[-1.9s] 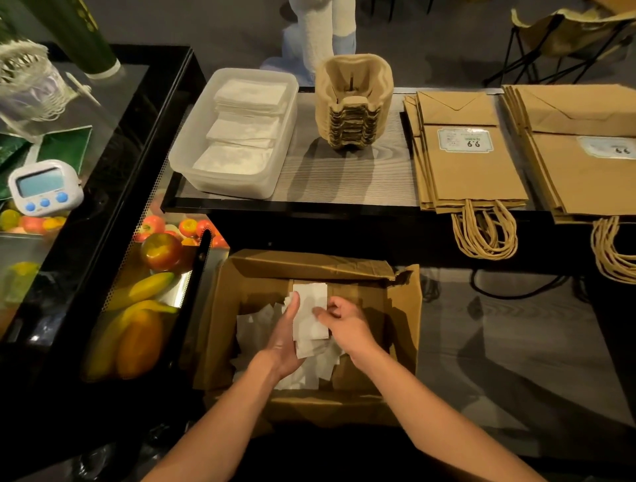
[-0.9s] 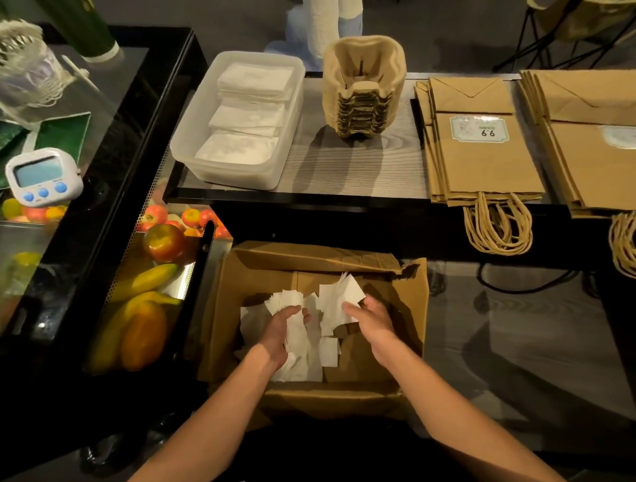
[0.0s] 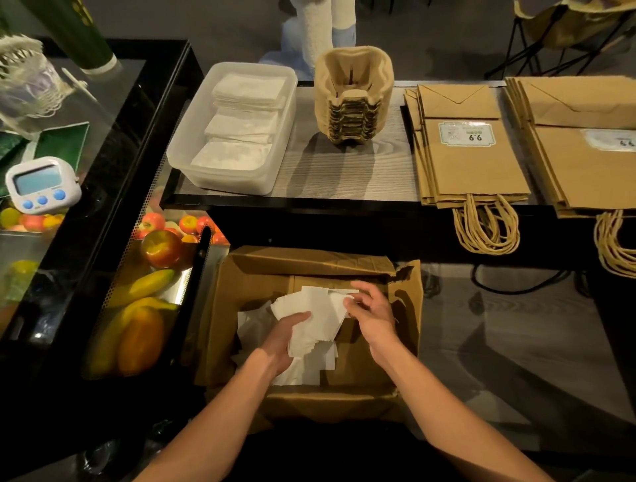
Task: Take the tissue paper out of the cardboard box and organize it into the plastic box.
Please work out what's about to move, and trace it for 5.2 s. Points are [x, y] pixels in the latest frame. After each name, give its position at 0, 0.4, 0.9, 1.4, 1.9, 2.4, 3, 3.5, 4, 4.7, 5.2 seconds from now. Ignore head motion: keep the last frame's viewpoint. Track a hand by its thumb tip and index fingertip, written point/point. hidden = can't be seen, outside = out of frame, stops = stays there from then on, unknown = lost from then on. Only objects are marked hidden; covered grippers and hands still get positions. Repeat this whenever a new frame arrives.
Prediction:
stack of white tissues: [301, 318] [298, 317] [310, 313] [311, 318] [310, 316] [297, 320] [298, 316] [290, 322] [284, 321] [294, 322] [306, 319]
left hand: [313, 313]/[312, 312] [310, 311]/[310, 308] [309, 296]/[317, 297] [318, 309]/[321, 308] [319, 301]/[324, 303] [305, 308]/[313, 310] [292, 291]/[314, 300] [303, 319]/[309, 316] [288, 300]/[286, 315] [289, 292]/[305, 299] [318, 308]/[313, 311]
right hand: [345, 300]/[352, 282] [340, 300]/[348, 284] [328, 292]/[329, 275] [333, 295]/[344, 290] [320, 302]/[326, 286] [343, 323]/[348, 285] [313, 309]/[319, 295] [306, 320]/[312, 309] [309, 326]/[315, 315] [339, 298]/[351, 292] [319, 316]/[327, 285]

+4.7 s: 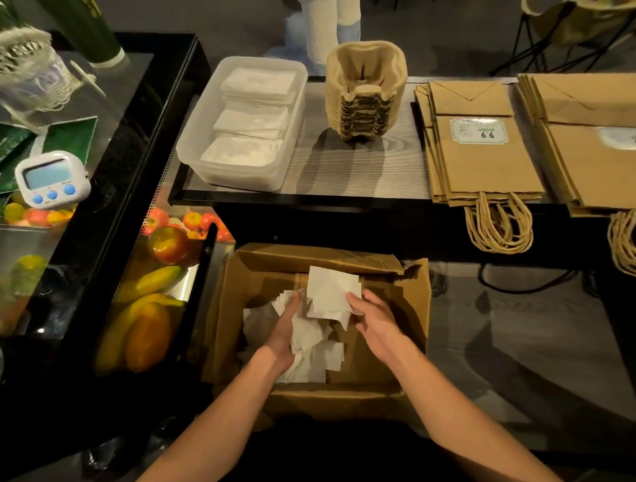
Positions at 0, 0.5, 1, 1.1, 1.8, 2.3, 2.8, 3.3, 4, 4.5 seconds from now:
stack of white tissues: [301, 320] [312, 317] [312, 312] [312, 310] [305, 311] [286, 310] [273, 298] [276, 273] [278, 191] [340, 152]
left hand: [296, 289]/[312, 297] [326, 306]/[320, 309] [318, 307]/[317, 305] [315, 301]/[316, 302] [314, 295]/[328, 302] [293, 297]/[306, 297] [266, 280]/[286, 277] [266, 260]/[265, 253] [262, 184]/[248, 167] [335, 166]/[326, 122]
right hand: [346, 296]/[358, 290] [326, 314]/[334, 282] [330, 297]/[335, 292] [335, 292]/[339, 291] [316, 301]/[318, 300] [305, 299]/[306, 289] [285, 300]/[287, 291] [289, 271]/[302, 253] [298, 184]/[307, 152] [352, 150]/[361, 114]

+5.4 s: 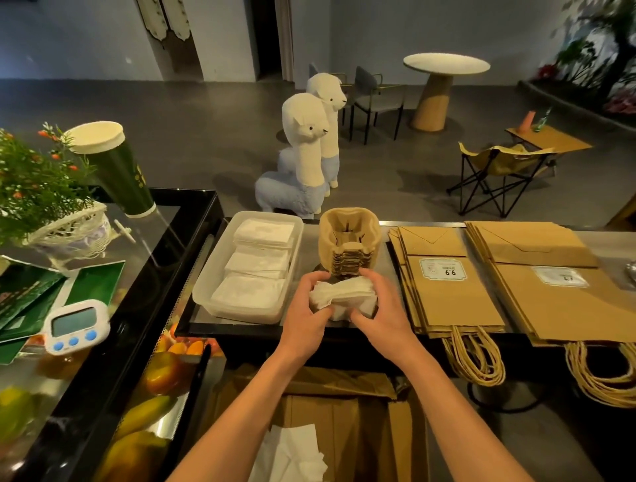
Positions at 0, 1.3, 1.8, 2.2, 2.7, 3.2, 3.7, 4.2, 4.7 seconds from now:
stack of white tissues: [343, 296] [322, 266] [260, 241] [259, 247] [259, 255] [263, 254] [256, 256] stops
bunch of white tissues: [288, 457] [288, 457] [288, 457] [288, 457] [288, 457] [288, 457] [288, 457] [288, 457] [272, 471]
left hand: [333, 306]/[330, 274] [308, 265]/[295, 238] [246, 245]/[229, 224] [250, 250]/[239, 228] [252, 261]/[248, 243] [251, 261]/[253, 244] [267, 335]/[270, 329] [282, 434]/[287, 433] [270, 480]/[263, 452]
right hand: [347, 310]/[357, 270] [332, 275]/[344, 240] [268, 243]/[284, 214] [262, 246]/[271, 233] [262, 260]/[266, 244] [273, 256]/[267, 249] [295, 330]/[285, 322] [314, 444]/[309, 433] outside/[287, 464]

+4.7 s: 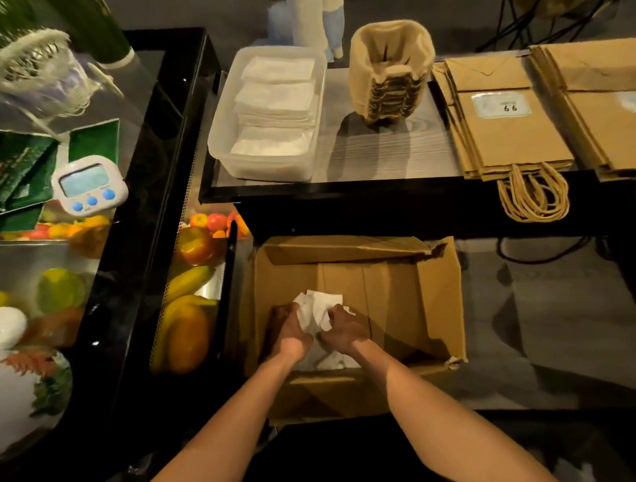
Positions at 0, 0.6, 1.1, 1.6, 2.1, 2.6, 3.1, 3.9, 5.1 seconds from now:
bunch of white tissues: [314, 320] [343, 324] [350, 321] [345, 324] [336, 320] [337, 305] [338, 305] [334, 304] [327, 310]
left hand: [313, 326]/[302, 307] [320, 318]/[308, 288] [346, 310]/[337, 305] [346, 306]/[330, 298] [335, 303]/[333, 300] [325, 299]/[325, 299] [324, 297]/[321, 298] [326, 292]/[331, 293] [320, 283]/[344, 288]
right hand: [316, 332]/[326, 315] [368, 314]/[372, 297] [367, 306]/[367, 297] [354, 309]/[365, 294] [341, 315]/[343, 294] [356, 291]/[357, 291] [350, 290]/[361, 284] [339, 301]/[339, 285] [330, 300]/[336, 276]

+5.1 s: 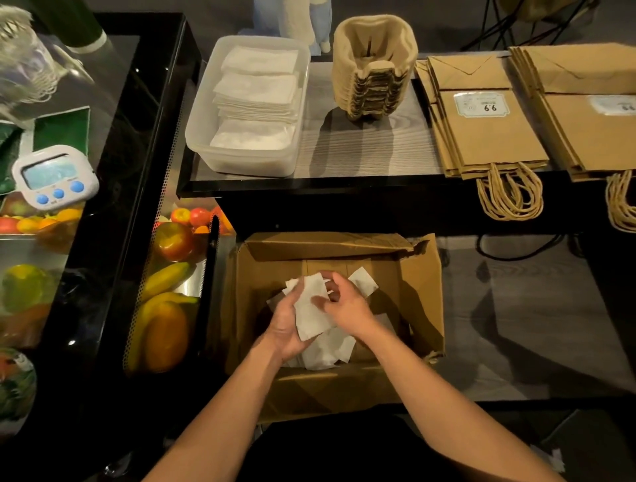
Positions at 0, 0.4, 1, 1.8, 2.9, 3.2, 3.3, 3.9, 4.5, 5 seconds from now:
bunch of white tissues: [310, 306] [289, 314] [286, 309] [297, 303] [293, 300] [292, 294] [297, 297] [290, 298] [286, 298] [292, 290]
left hand: [303, 279]/[327, 285] [294, 300]/[301, 297] [289, 290]/[302, 291] [318, 294]/[307, 289] [310, 283]/[306, 282] [315, 285]/[303, 284] [326, 291]/[309, 285] [317, 296]/[299, 288] [317, 296]/[300, 288] [323, 293]/[301, 282]
right hand: [313, 296]/[319, 273] [313, 344]/[318, 339] [331, 297]/[332, 275] [327, 294]/[336, 265] [331, 303]/[336, 266] [328, 298]/[330, 280] [328, 299]/[330, 283] [341, 315]/[344, 297] [339, 304]/[346, 288] [342, 290]/[343, 285]

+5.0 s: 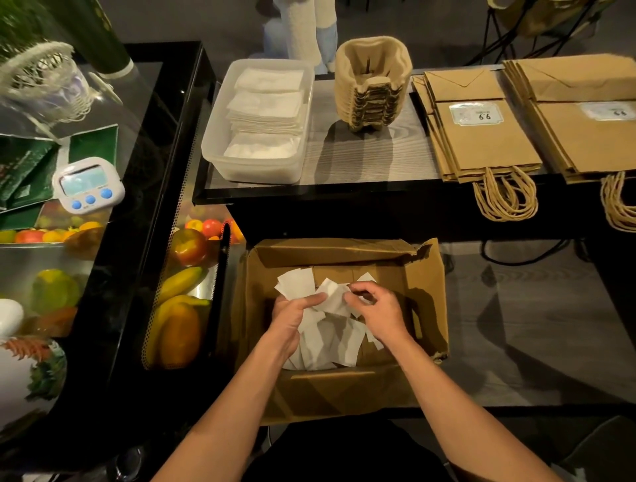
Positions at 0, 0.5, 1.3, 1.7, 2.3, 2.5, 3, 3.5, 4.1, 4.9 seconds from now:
bunch of white tissues: [299, 292] [305, 291] [297, 306] [292, 320] [284, 317] [277, 314] [277, 320] [285, 321] stops
left hand: [329, 294]/[307, 285] [330, 297]/[310, 285] [299, 295]/[308, 295] [302, 312]/[304, 310] [293, 308]/[298, 308] [289, 313]/[286, 312] [293, 322]/[296, 319] [288, 327]/[292, 328] [292, 332]/[292, 336] [291, 336]/[292, 336]
right hand: [347, 292]/[348, 287] [336, 303]/[339, 277] [353, 298]/[352, 292] [335, 344]/[338, 338] [329, 337]/[316, 324] [305, 320]/[306, 295] [314, 336]/[320, 325] [309, 345]/[320, 345] [306, 348]/[320, 345] [309, 352]/[320, 344]

